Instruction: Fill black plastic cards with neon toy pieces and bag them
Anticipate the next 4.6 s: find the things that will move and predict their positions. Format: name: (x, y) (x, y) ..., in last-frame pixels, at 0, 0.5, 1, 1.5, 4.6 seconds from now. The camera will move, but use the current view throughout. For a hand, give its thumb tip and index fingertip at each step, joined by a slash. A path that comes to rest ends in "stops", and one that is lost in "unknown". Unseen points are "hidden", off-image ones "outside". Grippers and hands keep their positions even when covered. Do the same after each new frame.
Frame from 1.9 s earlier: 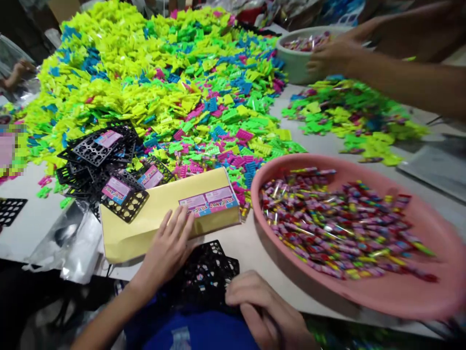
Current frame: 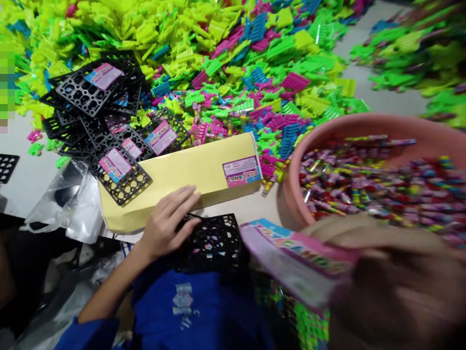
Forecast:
black perforated plastic card: (206, 242) (205, 239) (208, 242) (215, 245) (129, 161)
pink Toy Candy sticker: (295, 261) (245, 297) (279, 254) (348, 279) (133, 153)
left hand: (194, 221)/(203, 195) (220, 276)/(225, 260) (193, 272)/(214, 257) (187, 239)/(196, 227) (218, 205)/(213, 162)
right hand: (338, 261)/(315, 256) (260, 281)/(246, 284) (287, 252)/(303, 255) (324, 270)/(339, 260) unknown

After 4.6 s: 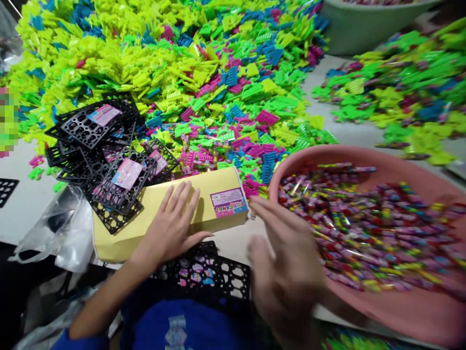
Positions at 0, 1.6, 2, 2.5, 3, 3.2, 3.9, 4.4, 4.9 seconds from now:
yellow sticker backing sheet: (171, 214) (168, 224) (164, 226) (172, 219) stops
black perforated plastic card: (211, 277) (211, 277) (211, 277) (210, 281) (184, 281) (194, 273) (190, 268) (190, 269) (193, 274)
pink Toy Candy sticker: (228, 202) (226, 216) (224, 217) (299, 257) (348, 320) (268, 302) (196, 274) (201, 269) (202, 275)
left hand: (208, 232)/(200, 190) (192, 233)/(209, 217) (186, 233)/(206, 217) (213, 337)/(228, 294) (184, 302)/(205, 283) (188, 274)/(199, 252) (180, 308)/(187, 281) (179, 311)/(194, 289) (180, 305)/(192, 293)

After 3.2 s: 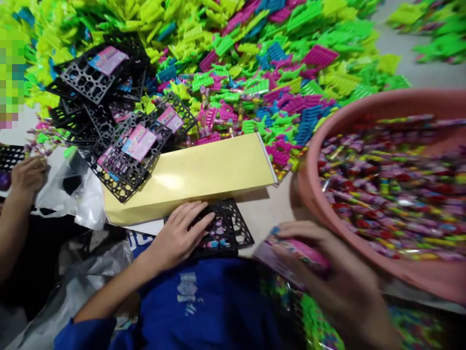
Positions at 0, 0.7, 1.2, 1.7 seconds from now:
pink Toy Candy sticker: (290, 257) (208, 233) (213, 229) (213, 235)
left hand: (200, 233)/(213, 212) (191, 261)/(199, 239) (190, 263)/(205, 246) (190, 259)/(202, 249)
right hand: (275, 242)/(274, 238) (206, 225)/(195, 219) (227, 209)/(225, 192) (242, 233)/(240, 204)

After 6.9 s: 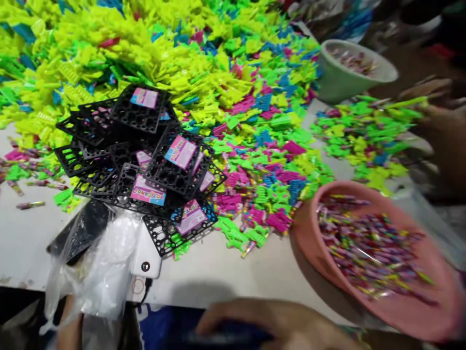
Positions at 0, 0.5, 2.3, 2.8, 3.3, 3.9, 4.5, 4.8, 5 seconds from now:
black plastic rack with oval holes: hidden (261, 293) hidden (257, 263) stops
green toy with candy tube: hidden hidden (226, 290) (216, 287) (216, 287) (235, 296) (239, 302) stops
pink toy with candy tube: hidden (277, 223) (277, 223) (277, 223) (277, 223) (277, 223) (267, 293) (274, 295) (275, 302)

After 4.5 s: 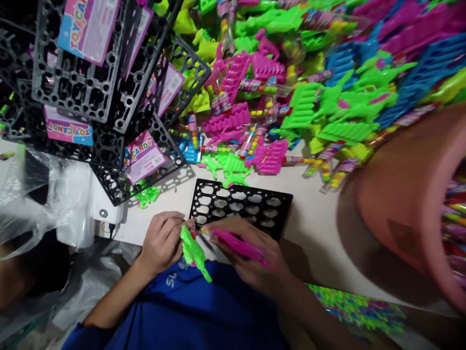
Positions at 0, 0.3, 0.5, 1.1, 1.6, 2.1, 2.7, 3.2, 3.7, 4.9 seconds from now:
black plastic rack with oval holes: (240, 211) (241, 211) (241, 211) (241, 211) (238, 212) (237, 217) (237, 220) (238, 219) (240, 215) (237, 218)
green toy with candy tube: (194, 252) (197, 254) (196, 254) (191, 250) (186, 245) (183, 238) (183, 237) (183, 241) (183, 242) (177, 236)
pink toy with candy tube: (239, 245) (249, 248) (248, 255) (216, 258) (208, 248) (203, 241) (203, 241) (203, 246) (205, 252) (195, 242)
green toy with candy tube: (229, 166) (229, 166) (229, 166) (229, 166) (229, 166) (229, 166) (235, 170) hidden hidden (230, 262)
left hand: (186, 235)/(195, 220) (187, 234)/(194, 221) (187, 234)/(195, 222) (186, 237)/(196, 220) (187, 242)/(194, 221) (184, 238)/(192, 221) (184, 237)/(191, 222) (187, 242)/(191, 220) (190, 244)/(195, 218) (183, 235)/(194, 221)
right hand: (220, 240)/(207, 236) (225, 240)/(213, 235) (225, 240)/(211, 235) (218, 239)/(200, 236) (228, 237)/(201, 227) (244, 159)/(226, 138) (250, 163)/(225, 144) unknown

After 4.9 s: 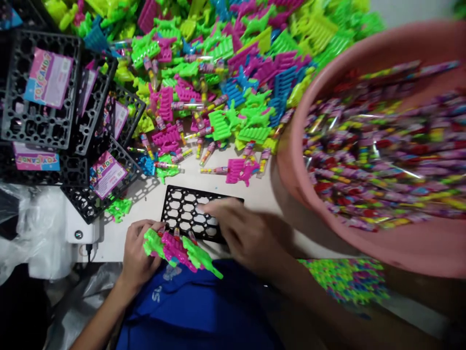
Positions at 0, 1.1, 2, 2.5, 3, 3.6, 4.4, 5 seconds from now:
black plastic rack with oval holes: (202, 216) (190, 224) (188, 223) (172, 226) (175, 219) (174, 219) (171, 229) (160, 234)
green toy with candy tube: (154, 243) (134, 253) (137, 250) (127, 251) (116, 252) (117, 251) (119, 260) (102, 273)
green toy with candy tube: (201, 257) (194, 276) hidden hidden hidden hidden hidden hidden
pink toy with candy tube: (242, 170) (235, 242) (203, 274) (185, 271) (190, 265) (190, 266) (180, 278) (165, 275)
green toy with candy tube: (167, 168) (167, 168) (167, 168) (167, 168) (252, 205) (225, 253) (206, 280) (192, 280)
left hand: (160, 242)/(167, 226) (189, 300)/(198, 279) (204, 298)/(192, 263) (180, 285)/(168, 250) (194, 285)/(176, 254) (191, 283)/(177, 254) (180, 274)/(187, 264) (167, 280)/(172, 267)
right hand: (217, 219)/(194, 207) (209, 225)/(207, 224) (196, 257)/(183, 256) (190, 177)/(168, 161) (228, 222)/(217, 217) (205, 246)/(194, 243) (204, 247)/(183, 255) (168, 197)/(157, 198)

